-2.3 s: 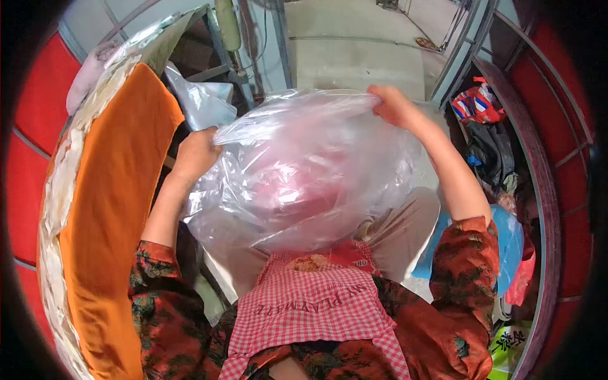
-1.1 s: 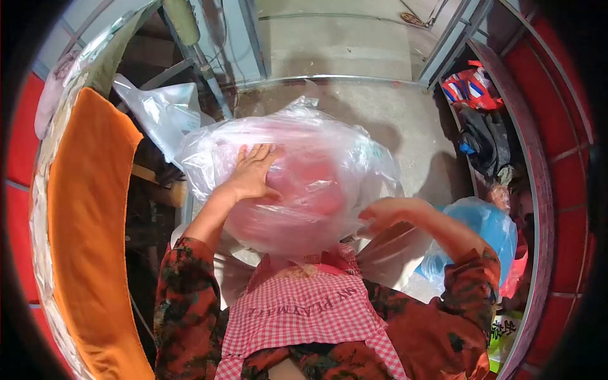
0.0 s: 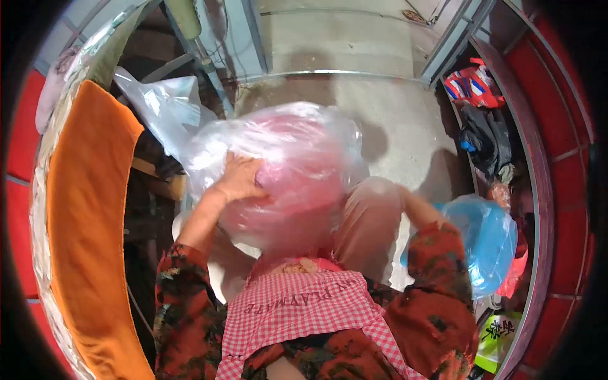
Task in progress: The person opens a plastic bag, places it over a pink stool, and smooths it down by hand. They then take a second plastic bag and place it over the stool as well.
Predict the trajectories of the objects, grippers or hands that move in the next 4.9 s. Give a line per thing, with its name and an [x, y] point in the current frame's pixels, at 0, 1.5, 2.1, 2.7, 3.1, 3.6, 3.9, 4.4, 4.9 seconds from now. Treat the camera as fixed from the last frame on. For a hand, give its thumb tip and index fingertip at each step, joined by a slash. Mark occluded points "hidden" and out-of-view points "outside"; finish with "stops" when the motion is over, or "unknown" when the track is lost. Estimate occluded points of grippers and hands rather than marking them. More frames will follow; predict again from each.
clear plastic bag: [280, 171] [273, 171] [286, 180] [281, 181] [285, 181] [283, 180] [286, 176] [275, 176] [293, 178]
left hand: [270, 201]/[264, 163] [266, 188]/[271, 144] [222, 164]/[225, 160] [228, 233]/[228, 214] [228, 238]/[232, 225] [241, 228]/[247, 229] [252, 219]/[255, 219] [187, 164]/[194, 157] [247, 173]/[244, 169]
right hand: [362, 190]/[355, 194] [293, 115]/[292, 98] [280, 135]/[275, 113] [282, 136]/[277, 114] [280, 135]/[274, 114] [284, 134]/[278, 113] [283, 135]/[278, 113] [282, 135]/[279, 112] [275, 138]/[277, 111]

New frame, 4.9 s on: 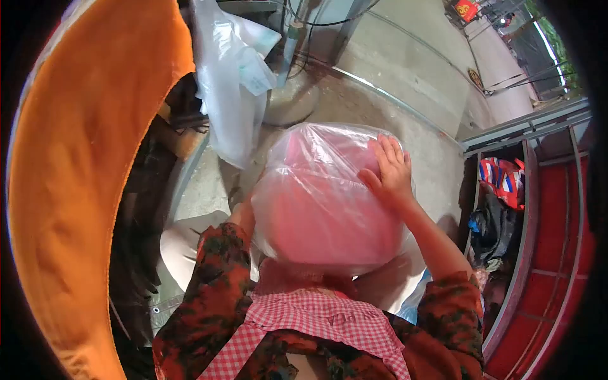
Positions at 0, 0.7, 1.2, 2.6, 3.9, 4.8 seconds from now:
clear plastic bag: [328, 197] [326, 200] [335, 200] [341, 206] stops
clear plastic bag: hidden hidden hidden [223, 89] [172, 225] [204, 323]
left hand: [287, 174]/[283, 166] [256, 217]/[250, 199] [226, 205]/[226, 200] [219, 117]/[211, 116] [150, 259]/[153, 252] outside/[167, 363]
right hand: [362, 172]/[375, 143] [365, 170]/[378, 142] [365, 172]/[378, 142] [360, 214]/[367, 192] [362, 207]/[367, 189] [242, 275]/[238, 258]

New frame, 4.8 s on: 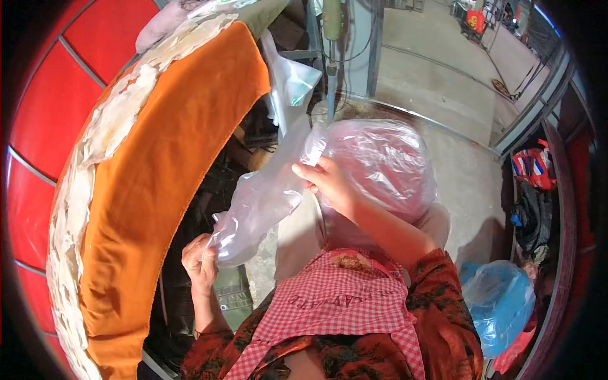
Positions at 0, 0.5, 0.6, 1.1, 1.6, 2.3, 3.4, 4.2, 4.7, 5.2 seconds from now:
clear plastic bag: [264, 198] [264, 213] [262, 216] [262, 226] [271, 206] [263, 193] [286, 142] [267, 122] [325, 142] [342, 204]
left hand: [215, 247]/[217, 241] [212, 218]/[208, 215] [230, 226]/[227, 227] [262, 208]/[265, 204] [242, 233]/[240, 230] [231, 188]/[219, 172] [214, 199]/[216, 191] [172, 128]/[169, 116] [228, 208]/[220, 178] [275, 247]/[289, 230]
right hand: [296, 167]/[295, 169] [294, 188]/[306, 190] [284, 190]/[300, 194] [271, 218]/[282, 210] [294, 137]/[302, 141] [253, 106]/[266, 91] [355, 136]/[357, 140] [368, 32]/[363, 30] [407, 173]/[406, 156] [430, 233]/[429, 219]

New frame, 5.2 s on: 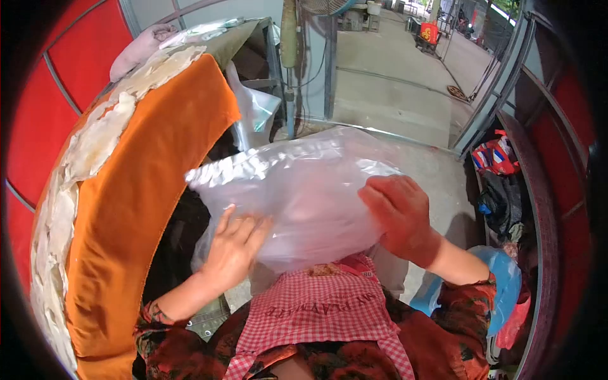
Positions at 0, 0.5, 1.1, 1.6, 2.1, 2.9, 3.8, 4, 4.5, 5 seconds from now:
clear plastic bag: [299, 198] [312, 203] [327, 262] [330, 187] [326, 171] [331, 160] [331, 185] stops
left hand: [247, 249]/[258, 230] [221, 256]/[226, 246] [276, 274]/[287, 268] [261, 149]/[265, 142] [330, 164]/[339, 155] [329, 181]/[339, 156] [330, 191]/[332, 164] [331, 194]/[326, 174] [321, 198]/[326, 179] [327, 192]/[340, 156]
right hand: [377, 208]/[372, 193] [420, 230]/[413, 211] [393, 272]/[388, 266] [403, 148]/[403, 144] [388, 126]/[387, 124] [370, 186]/[363, 168] [391, 222]/[382, 224] [391, 227]/[386, 231] [430, 205]/[424, 199] [350, 159]/[345, 160]

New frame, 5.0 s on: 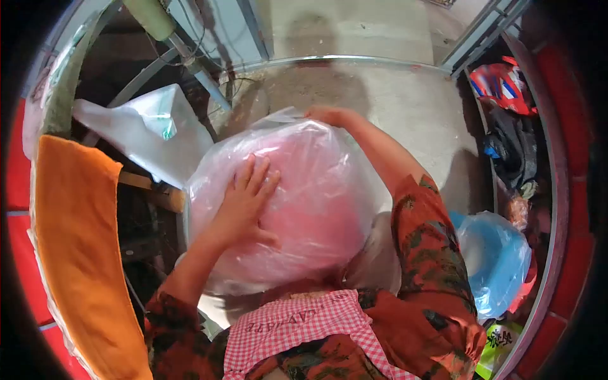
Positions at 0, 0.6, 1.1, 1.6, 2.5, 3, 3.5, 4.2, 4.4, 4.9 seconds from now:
clear plastic bag: [283, 199] [274, 199] [262, 221] [273, 207] [262, 225] [280, 209] [269, 221] [281, 201] [269, 218] [284, 220]
left hand: [274, 244]/[277, 175] [274, 240]/[273, 172] [258, 209]/[248, 169] [221, 171]/[228, 163] [221, 279]/[226, 274] [250, 236]/[250, 233] [206, 251]/[208, 252] [206, 207]/[210, 209] [134, 195]/[144, 196] [239, 223]/[222, 191]
right hand: [305, 133]/[298, 132] [347, 105]/[346, 96] [296, 196]/[293, 160] [298, 195]/[291, 159] [294, 194]/[295, 159] [289, 197]/[287, 160] [291, 195]/[294, 157] [291, 194]/[295, 155] [292, 195]/[296, 156] [298, 165]/[300, 142]

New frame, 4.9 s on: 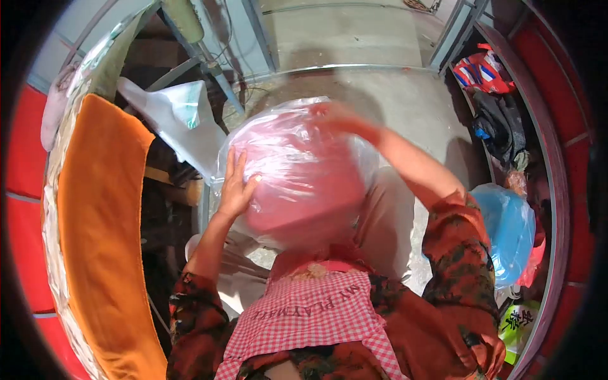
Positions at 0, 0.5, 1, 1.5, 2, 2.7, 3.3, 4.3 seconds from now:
left hand: [258, 178]/[244, 151] [262, 176]/[244, 148] [257, 177]/[244, 149] [252, 177]/[241, 151] [211, 206]/[212, 203] [252, 217]/[252, 212] [268, 175]/[253, 150] [263, 170]/[254, 148]
right hand: [306, 123]/[307, 111] [336, 103]/[336, 109] [354, 224]/[357, 211] [357, 237]/[361, 233] [309, 156]/[316, 126] [308, 158]/[315, 128] [384, 151]/[384, 137] [345, 176]/[343, 151]

